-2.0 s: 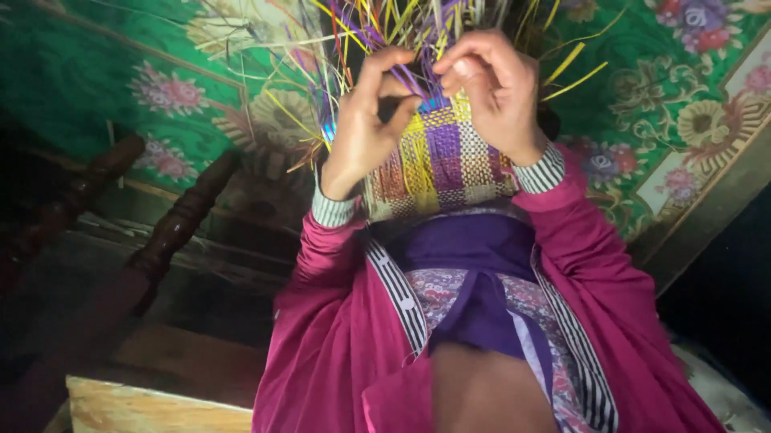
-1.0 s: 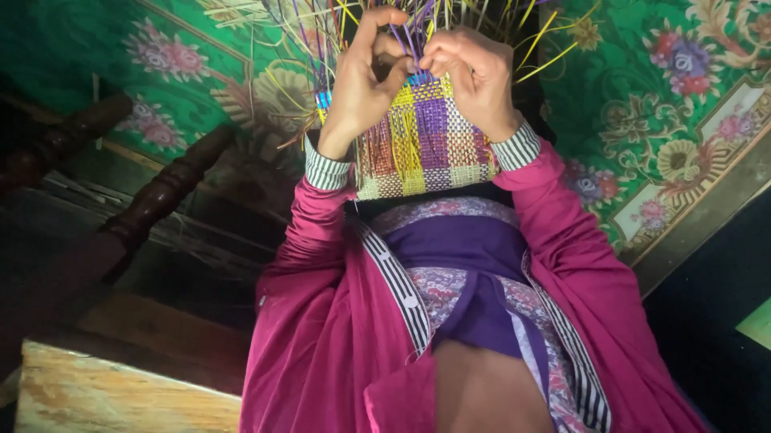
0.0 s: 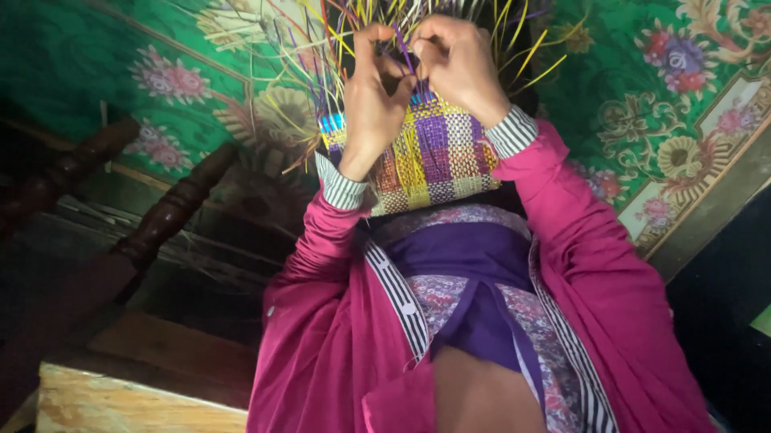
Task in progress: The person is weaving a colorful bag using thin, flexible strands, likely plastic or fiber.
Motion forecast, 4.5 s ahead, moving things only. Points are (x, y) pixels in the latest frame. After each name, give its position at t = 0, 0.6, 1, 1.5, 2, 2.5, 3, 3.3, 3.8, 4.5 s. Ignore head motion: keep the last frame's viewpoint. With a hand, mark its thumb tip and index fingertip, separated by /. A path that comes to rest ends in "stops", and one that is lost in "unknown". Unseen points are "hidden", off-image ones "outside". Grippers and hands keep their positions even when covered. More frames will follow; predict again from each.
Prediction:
right hand: (421, 48)/(414, 50) (425, 61)/(410, 58) (421, 62)/(413, 60) (428, 67)/(420, 64) (429, 69)/(422, 66) (428, 62)/(419, 60) (423, 60)/(418, 62) (425, 68)/(418, 68) (428, 70)/(424, 69) (420, 91)/(417, 95)

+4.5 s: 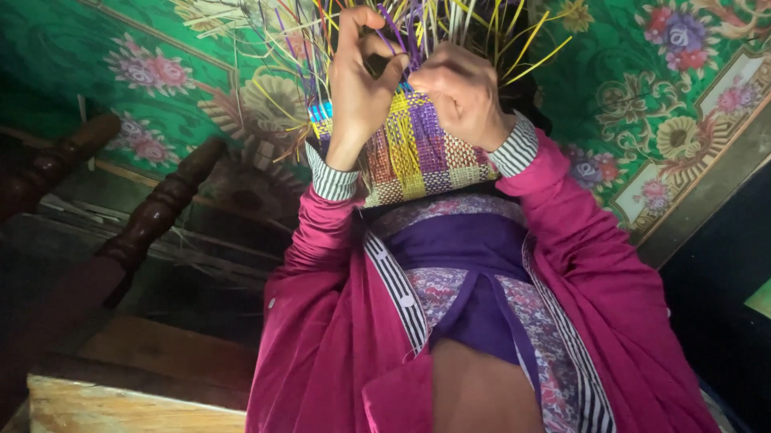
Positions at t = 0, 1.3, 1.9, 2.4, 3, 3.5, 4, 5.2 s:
colorful woven bag: (411, 137) (414, 141) (420, 145) (423, 130) (418, 118) (414, 137) stops
small knife: hidden hidden hidden hidden outside (474, 106) (443, 64) (462, 104)
left hand: (402, 62)/(380, 21) (403, 61)/(393, 28) (440, 89)/(454, 74) (420, 60)/(437, 41) (434, 50)/(446, 36) (418, 62)/(420, 41) (431, 73)/(430, 65) (406, 53)/(408, 40)
right hand: (415, 76)/(412, 80) (424, 77)/(416, 51) (439, 79)/(429, 69) outside outside (464, 87)/(455, 78) (437, 55)/(434, 73) (425, 65)/(421, 56)

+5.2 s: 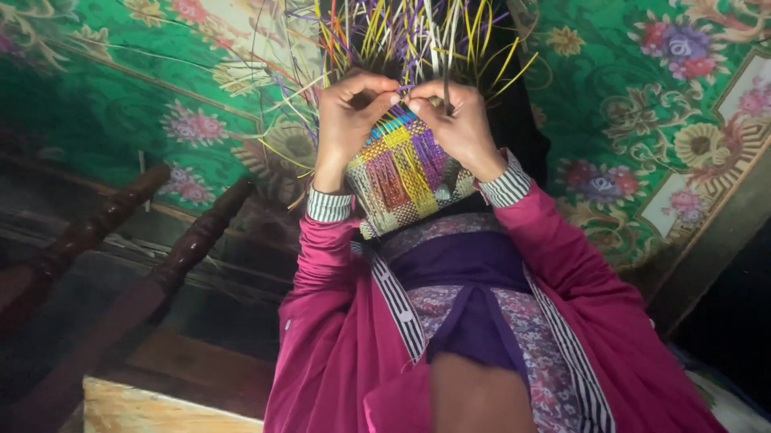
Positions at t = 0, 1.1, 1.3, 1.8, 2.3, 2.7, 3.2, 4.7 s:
left hand: (395, 97)/(395, 87) (395, 96)/(399, 84) (398, 95)/(400, 86) (398, 94)/(401, 87) (401, 96)/(403, 87) (403, 97)/(407, 90) (408, 99)/(409, 96) (403, 98)/(393, 86)

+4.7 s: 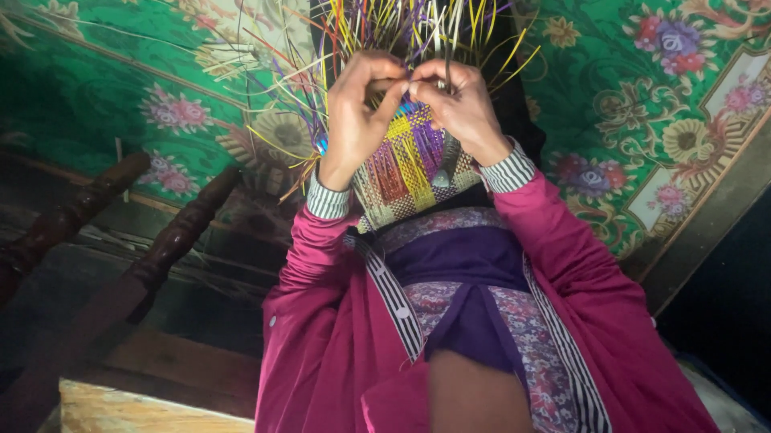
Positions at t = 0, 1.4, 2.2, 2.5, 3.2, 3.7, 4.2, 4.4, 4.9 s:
small knife: (451, 118) (456, 159) (457, 156) (461, 175) (466, 161) (462, 171) (477, 177) (483, 176) (489, 154)
left hand: (407, 87)/(398, 74) (413, 116)/(411, 111) (417, 116)/(413, 102) (390, 91)/(400, 86) (394, 70)/(374, 96) (409, 94)/(397, 93) (405, 89)/(398, 93) (422, 116)/(399, 102) (389, 111)/(379, 107)
right hand: (411, 91)/(411, 84) (438, 168)/(448, 171) (436, 163)/(443, 167) (447, 182)/(464, 187) (434, 163)/(430, 170) (436, 177)/(437, 184) (451, 192)/(446, 181) (457, 183)/(457, 183) (452, 139)/(449, 136)

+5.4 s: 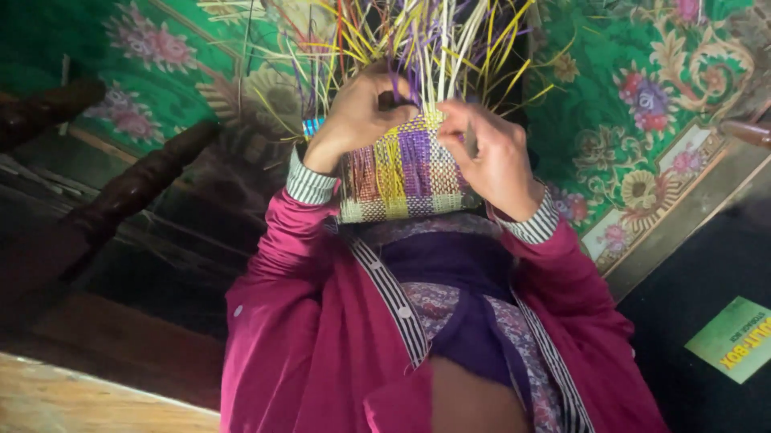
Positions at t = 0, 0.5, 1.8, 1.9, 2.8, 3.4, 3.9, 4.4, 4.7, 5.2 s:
small knife: (475, 150) (469, 86) (452, 61) (447, 58) (442, 52) (437, 58) (451, 76) (454, 94) (434, 125) (452, 85)
left hand: (412, 115)/(407, 104) (408, 96)/(405, 97) (410, 93)/(407, 94) (410, 93)/(407, 94) (403, 94)/(406, 94) (403, 98)/(410, 93) (402, 93)/(400, 90) stops
right hand: (444, 138)/(442, 102) (433, 80)/(433, 80) (433, 73)/(421, 71) (431, 73)/(420, 70) (421, 79)/(407, 72) (424, 77)/(419, 83) (429, 79)/(419, 71) (423, 81)/(416, 60) (423, 115)/(403, 101) (431, 85)/(417, 81)

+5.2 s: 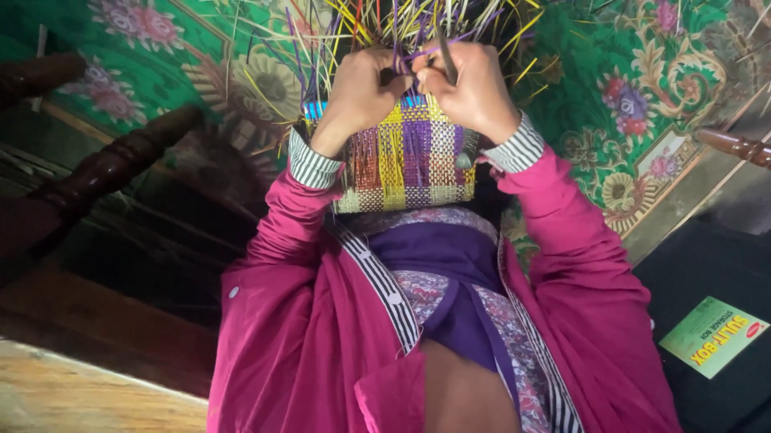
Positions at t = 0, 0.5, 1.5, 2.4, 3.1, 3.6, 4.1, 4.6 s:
small knife: (452, 76) (446, 60) (443, 62) (454, 102) (449, 96) (444, 124) (449, 130) (450, 53)
right hand: (431, 75)/(417, 69) (427, 72)/(410, 64) (425, 66)/(414, 70) (436, 85)/(440, 77) (434, 80)/(440, 61) (437, 109)/(433, 97) (451, 110)/(437, 113) (429, 72)/(424, 70)

